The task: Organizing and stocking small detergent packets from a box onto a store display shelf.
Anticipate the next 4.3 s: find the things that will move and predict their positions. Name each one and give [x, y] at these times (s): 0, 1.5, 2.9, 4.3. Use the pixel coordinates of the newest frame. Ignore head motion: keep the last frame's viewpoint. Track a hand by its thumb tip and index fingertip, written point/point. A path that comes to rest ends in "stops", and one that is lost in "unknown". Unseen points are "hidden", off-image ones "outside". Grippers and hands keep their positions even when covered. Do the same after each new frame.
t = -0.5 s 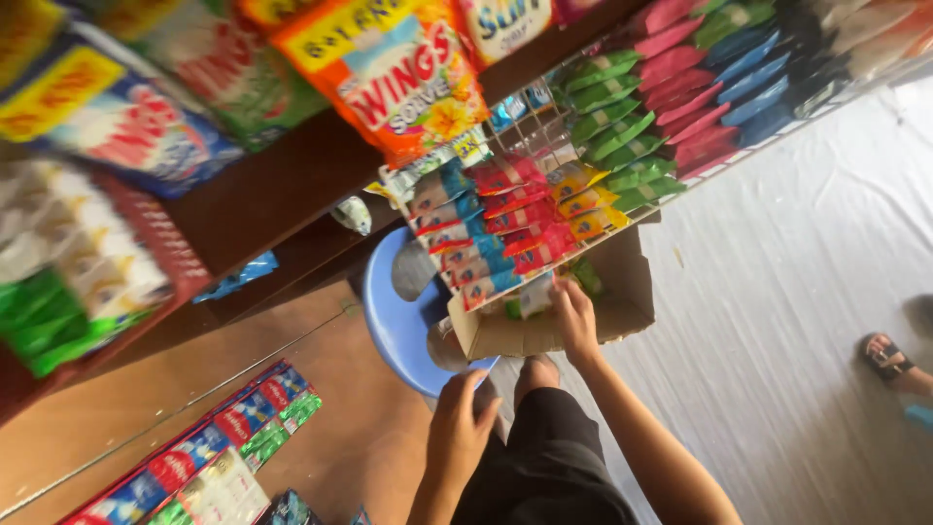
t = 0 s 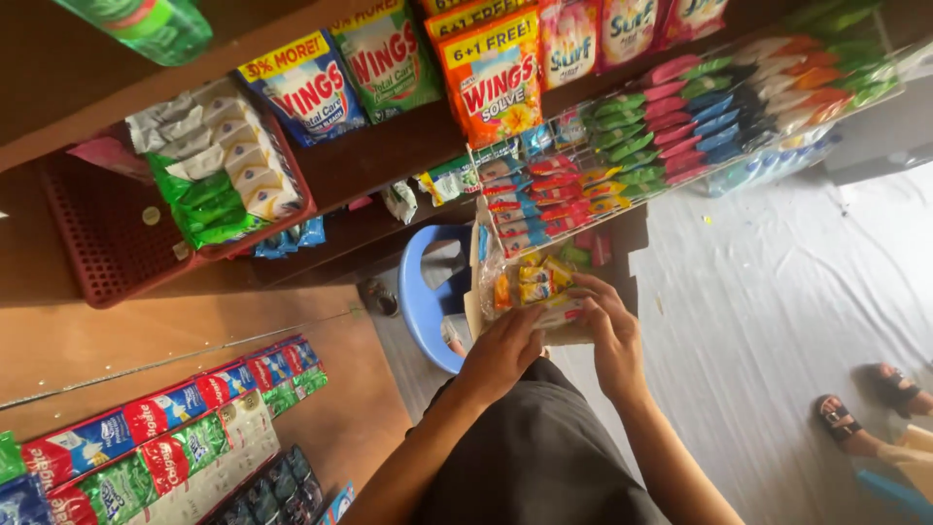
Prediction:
red-pink detergent packet: [561, 312] hidden [539, 151] [539, 151]
left hand: [539, 336]/[540, 302] [467, 331]/[463, 308] [494, 308]/[492, 292] [519, 304]/[532, 309]
right hand: [589, 304]/[577, 318] [509, 181]/[494, 158] [576, 288]/[574, 287] [555, 343]/[540, 324]

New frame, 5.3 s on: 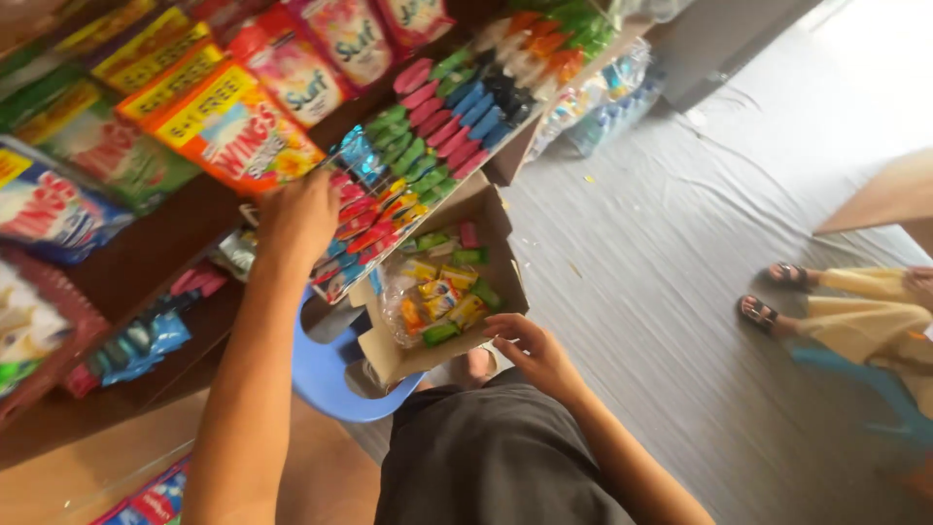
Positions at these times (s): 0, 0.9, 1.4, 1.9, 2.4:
red-pink detergent packet: [344, 188] [309, 179] stops
yellow detergent packet: [466, 311] [466, 311] [453, 317] [440, 323] [405, 373]
left hand: [338, 187]/[330, 182] [405, 393]/[396, 380] [404, 389]/[395, 374] [396, 401]/[386, 387] [362, 377]/[378, 367]
right hand: [499, 341]/[490, 320] [467, 326]/[469, 322] [452, 322]/[449, 311] [444, 328]/[446, 308] [428, 372]/[413, 367]

